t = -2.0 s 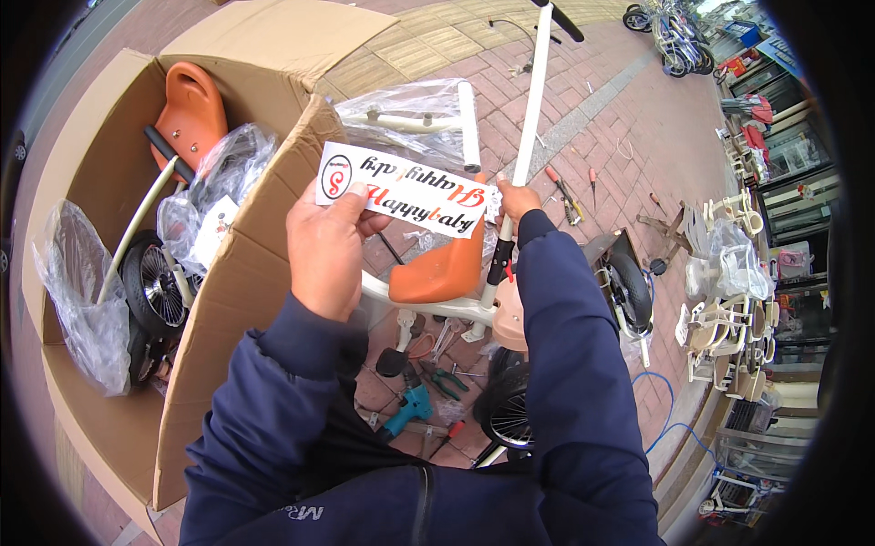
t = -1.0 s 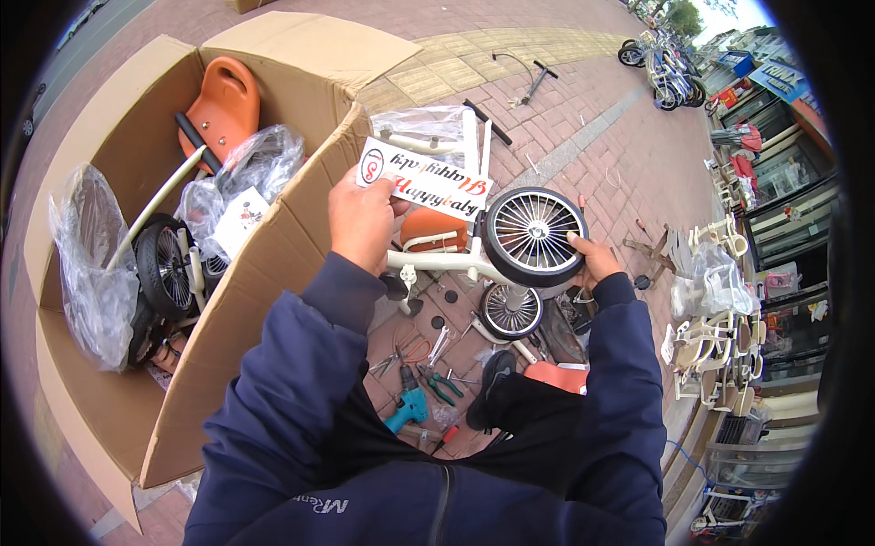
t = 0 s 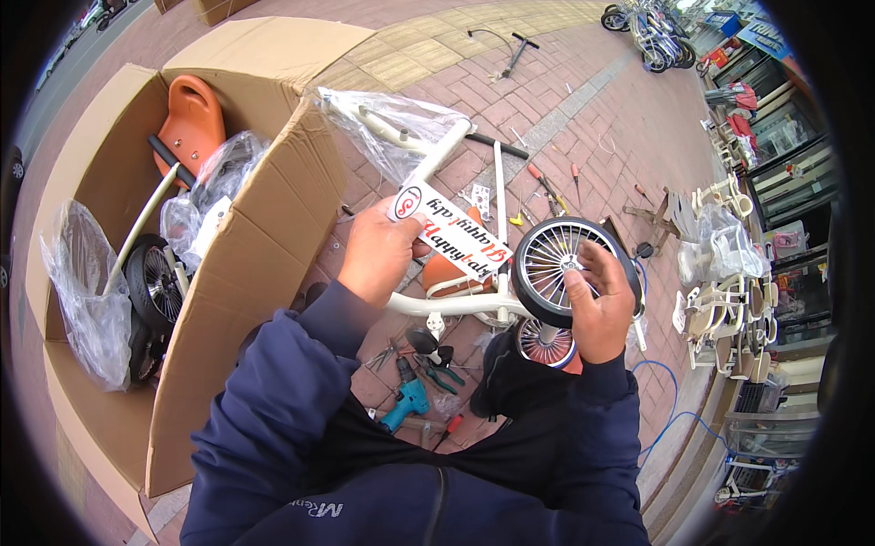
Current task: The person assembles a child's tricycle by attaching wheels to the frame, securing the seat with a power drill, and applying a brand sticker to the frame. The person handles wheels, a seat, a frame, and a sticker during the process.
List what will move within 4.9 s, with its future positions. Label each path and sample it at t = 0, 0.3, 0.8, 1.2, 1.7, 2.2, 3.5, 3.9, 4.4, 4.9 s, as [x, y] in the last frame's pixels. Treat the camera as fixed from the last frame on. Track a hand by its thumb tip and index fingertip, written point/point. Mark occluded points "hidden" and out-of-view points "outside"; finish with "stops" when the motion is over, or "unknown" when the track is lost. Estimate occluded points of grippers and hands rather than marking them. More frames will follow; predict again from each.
white Happybaby sticker sheet: [448, 232] [470, 271] [479, 283] [473, 285] [473, 294] [459, 273] [421, 379] [422, 369] [413, 363] [403, 362]
clear Happybaby lettering decal: [468, 229] [489, 274] hidden hidden hidden [497, 282] [476, 304] [453, 291] [460, 300] [449, 312]
left hand: [422, 215]/[430, 208] [448, 251]/[453, 248] [472, 280]/[475, 271] [472, 300]/[482, 295] [472, 304]/[482, 299] [431, 256]/[441, 249] [467, 323]/[469, 287] [451, 294]/[458, 284] [447, 289]/[451, 276] [427, 307]/[425, 308]
right hand: [570, 275]/[592, 248] [497, 298]/[493, 280] [492, 303]/[508, 282] [489, 307]/[495, 295] [493, 305]/[497, 298] [516, 293]/[510, 290] [486, 304]/[487, 302] [479, 297]/[478, 282] [476, 312]/[471, 310] [466, 323]/[461, 312]

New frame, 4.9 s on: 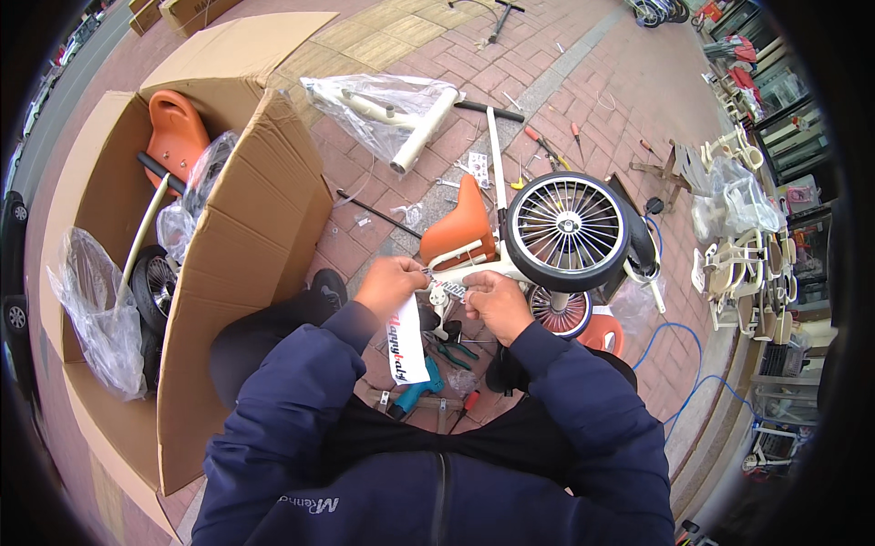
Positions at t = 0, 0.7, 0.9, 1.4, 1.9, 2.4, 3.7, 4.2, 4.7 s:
white tricycle with orange seat: [498, 257] [498, 257] [498, 257] [498, 257] [498, 257] [498, 257] [487, 257] [521, 242] [535, 228]
white Happybaby sticker sheet: [405, 341] [416, 321] [416, 324] [423, 322] [421, 323] [426, 320] [423, 317] [487, 291] [545, 363]
clear Happybaby lettering decal: [448, 285] [441, 280] [440, 286] [440, 288] [445, 287] [451, 286] [443, 290] [492, 260] hidden
left hand: [424, 281]/[423, 283] [422, 284]/[423, 285] [424, 289]/[423, 291] [428, 288]/[417, 299] [423, 289]/[412, 304] [429, 285]/[419, 300] [418, 280]/[424, 290] [457, 240]/[457, 241] [569, 288]/[564, 246]
right hand: [466, 295]/[462, 284] [457, 277]/[462, 269] [453, 281]/[458, 275] [455, 279]/[456, 276] [479, 274]/[479, 273] [479, 298]/[473, 277] [495, 253]/[508, 242] [540, 227]/[548, 221] [507, 246]/[501, 232]

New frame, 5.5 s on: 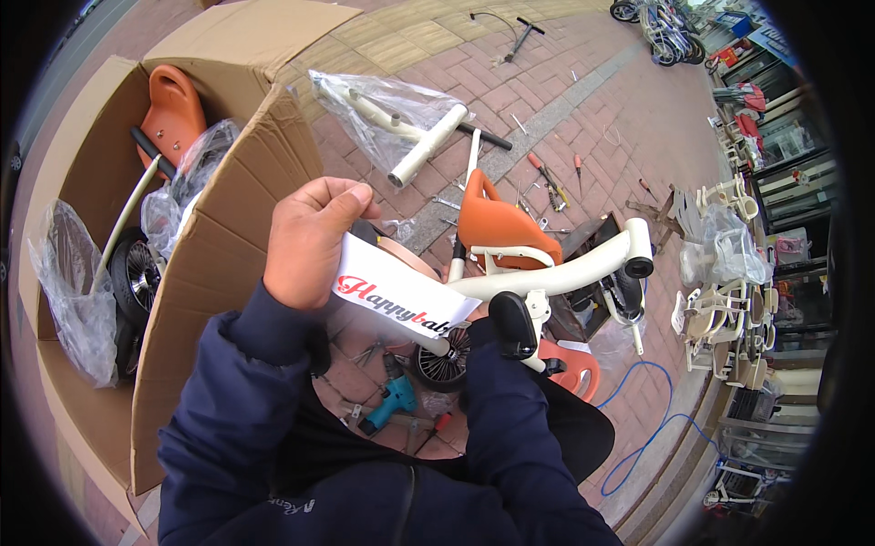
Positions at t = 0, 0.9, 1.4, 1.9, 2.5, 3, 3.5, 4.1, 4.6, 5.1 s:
white tricycle with orange seat: [495, 273] [439, 232] stops
white Happybaby sticker sheet: [399, 293] [445, 289] [488, 281] [488, 294] [483, 303] [472, 296] [471, 297] [470, 298] [463, 267] [445, 252]
left hand: [360, 187]/[368, 195] [415, 195]/[425, 219] [449, 276]/[457, 248] [468, 289]/[476, 257] [468, 295]/[469, 259] [462, 299]/[464, 271] [468, 304]/[466, 279] [466, 308]/[463, 283] [459, 273]/[473, 280] [465, 292]/[471, 287]
right hand: [474, 261]/[457, 257] [490, 304]/[485, 273] [549, 275]/[556, 255] [473, 322]/[493, 297] [475, 319]/[488, 299] [476, 315]/[486, 304] [481, 320]/[486, 309] [476, 319]/[485, 316] [489, 321]/[488, 304] [504, 303]/[503, 274]

